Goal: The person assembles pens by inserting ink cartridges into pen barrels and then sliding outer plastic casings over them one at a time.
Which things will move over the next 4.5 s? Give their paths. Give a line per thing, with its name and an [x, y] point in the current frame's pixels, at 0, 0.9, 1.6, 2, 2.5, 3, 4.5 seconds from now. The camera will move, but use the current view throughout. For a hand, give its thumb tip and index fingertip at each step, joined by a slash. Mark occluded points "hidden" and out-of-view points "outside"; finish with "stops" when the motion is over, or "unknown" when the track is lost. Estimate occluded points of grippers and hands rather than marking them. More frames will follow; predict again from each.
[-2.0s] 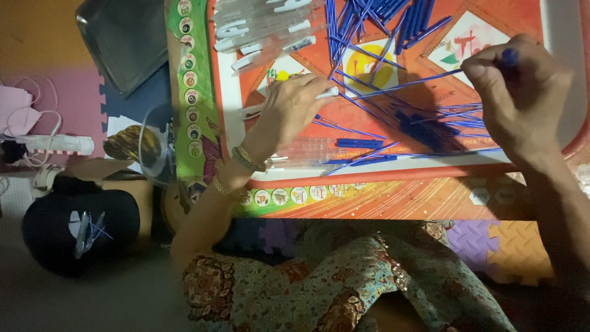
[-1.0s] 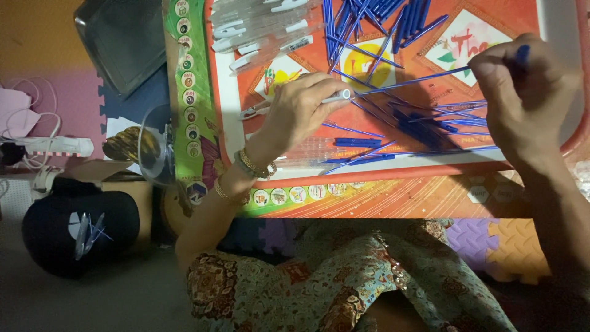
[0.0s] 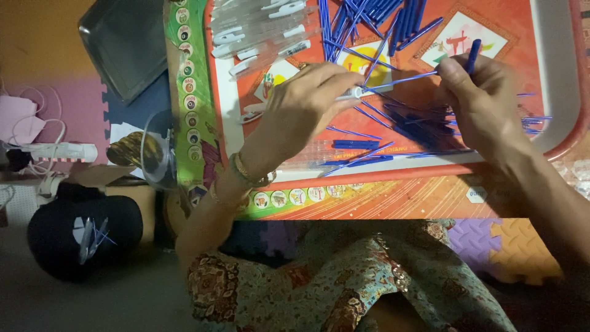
clear pen barrel with white clip: [334, 97] [332, 97] [367, 101] [369, 107] [371, 110] [365, 111] [286, 112]
thin blue ink cartridge: [410, 79] [422, 76] hidden hidden hidden hidden hidden
blue plastic pen tube: [472, 60] [507, 57] [462, 52] [438, 65] [430, 73] [422, 85] [306, 91]
left hand: [355, 102]/[356, 78] [348, 107]/[354, 80] [378, 106]/[391, 69] [377, 105]/[401, 74] [380, 114]/[400, 76] [384, 123]/[393, 100] [285, 116]/[299, 101]
right hand: [444, 60]/[451, 88] [468, 56]/[461, 70] [458, 59]/[461, 26] [462, 47]/[448, 54] [439, 61]/[433, 48] [416, 90]/[417, 76] [325, 110]/[316, 73]

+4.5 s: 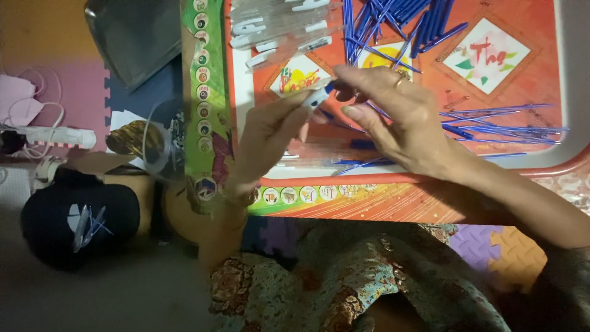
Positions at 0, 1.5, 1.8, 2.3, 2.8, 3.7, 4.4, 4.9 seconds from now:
thin blue ink cartridge: hidden [378, 54] [431, 94] [428, 112] [429, 111] [421, 102] [452, 93] [470, 76]
clear pen barrel with white clip: [291, 52] [291, 52] [291, 52] [291, 52] [291, 52] [291, 52] [294, 53] [332, 89]
small metal spring: hidden hidden hidden [353, 124] [363, 125] [371, 122] [398, 107] [406, 87]
left hand: [305, 112]/[319, 98] [229, 96]/[237, 99] [341, 127]/[345, 121] [350, 125]/[352, 116] [356, 130]/[364, 118] [317, 124]/[316, 109] [303, 62]/[302, 52] [339, 91]/[341, 74]
right hand: [347, 108]/[343, 70] [394, 67]/[380, 58] [422, 102]/[412, 84] [414, 119]/[411, 112] [416, 115]/[415, 110] [411, 103]/[411, 104] [440, 92]/[442, 92] [452, 77]/[455, 73]

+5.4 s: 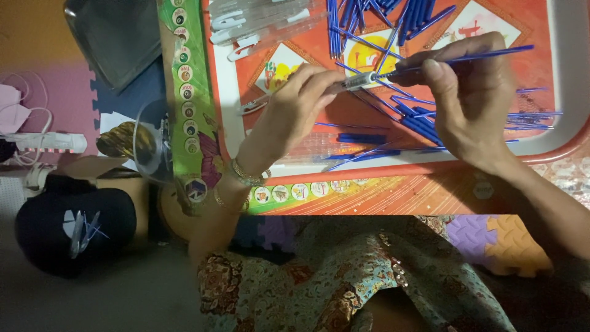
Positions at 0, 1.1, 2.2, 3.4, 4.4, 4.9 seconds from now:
clear pen barrel with white clip: [334, 89] [314, 86] [349, 99] [364, 108] [351, 95] [88, 150]
blue plastic pen tube: hidden [358, 89] [405, 82] [428, 75] [383, 66] [32, 118]
left hand: [332, 97]/[340, 75] [336, 92]/[332, 81] [363, 105]/[374, 72] [369, 116]/[383, 85] [344, 98]/[364, 88] [68, 139]/[76, 132]
right hand: [426, 63]/[435, 58] [358, 92]/[359, 85] [410, 85]/[405, 79] [421, 78]/[418, 67] [436, 82]/[436, 27] [413, 80]/[411, 68]

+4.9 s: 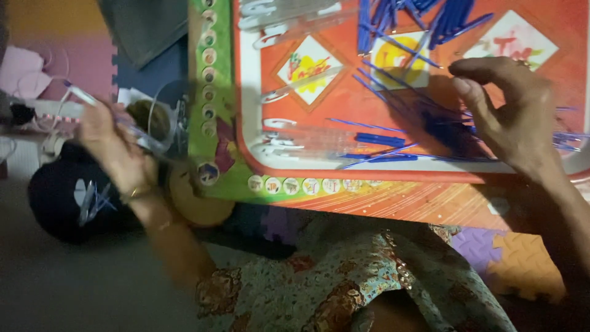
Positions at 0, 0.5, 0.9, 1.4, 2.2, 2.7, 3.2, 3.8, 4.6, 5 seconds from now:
thin blue ink cartridge: [398, 46] [398, 46] [429, 42] outside outside outside outside outside outside outside
small metal spring: hidden hidden hidden hidden hidden [533, 45] [527, 33] [537, 13] [545, 29] [563, 24]
left hand: [99, 109]/[108, 103] [134, 95]/[102, 97] [323, 16]/outside outside [543, 21]/[543, 16] [531, 44]/[532, 42] [523, 38]/[529, 25] [525, 20]/[537, 1] [528, 23]/[543, 3] [532, 28]/[547, 7]
right hand: [458, 81]/[456, 68] [443, 66]/[435, 52] [420, 68]/[409, 56] outside outside outside outside outside outside outside

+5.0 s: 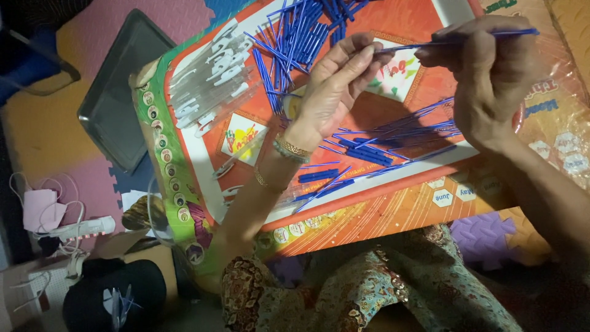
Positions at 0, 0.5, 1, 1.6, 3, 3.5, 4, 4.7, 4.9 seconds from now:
thin blue ink cartridge: [456, 41] [427, 43] [441, 32] [428, 32] [362, 122] [328, 107] hidden hidden hidden
clear pen barrel with white clip: hidden hidden hidden [223, 98] [264, 107] [278, 125] [287, 117] [289, 132] [290, 135]
blue plastic pen tube: [336, 68] [336, 68] [336, 68] [336, 68] [336, 68] [336, 68] [345, 58] [325, 75] [320, 87]
small metal spring: [383, 52] [369, 63] [383, 47] [376, 49] [316, 117] hidden hidden hidden hidden
left hand: [369, 58]/[372, 40] [342, 72]/[345, 56] [340, 62]/[348, 54] [232, 105]/[224, 94] [234, 102]/[234, 103] [309, 137]/[298, 114] [298, 127]/[293, 98] [300, 132]/[303, 99] [302, 136]/[306, 100]
right hand: [480, 30]/[452, 37] [442, 32]/[423, 37] [455, 21]/[439, 26] [440, 23]/[428, 28] [354, 116]/[340, 119] [314, 118]/[305, 113] [352, 57]/[349, 58] [329, 67]/[325, 58] [322, 83]/[315, 77]

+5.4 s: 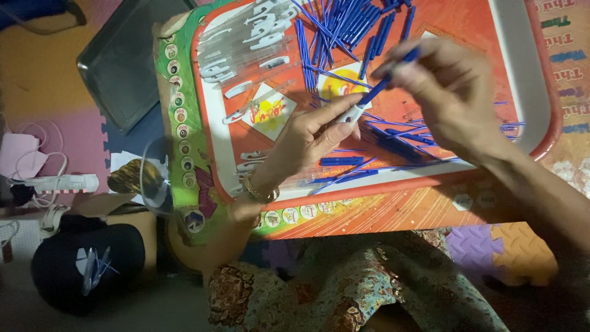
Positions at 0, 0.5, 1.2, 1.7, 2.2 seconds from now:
blue plastic pen tube: [388, 78] [378, 111] [390, 97] stops
left hand: [350, 127]/[363, 95] [353, 130]/[360, 100] [359, 144]/[367, 108] [348, 126]/[362, 105] [362, 134]/[371, 127]
right hand: [402, 67]/[398, 50] [379, 114]/[371, 108] [388, 102]/[382, 89] [394, 99]/[381, 89] [384, 103]/[379, 94]

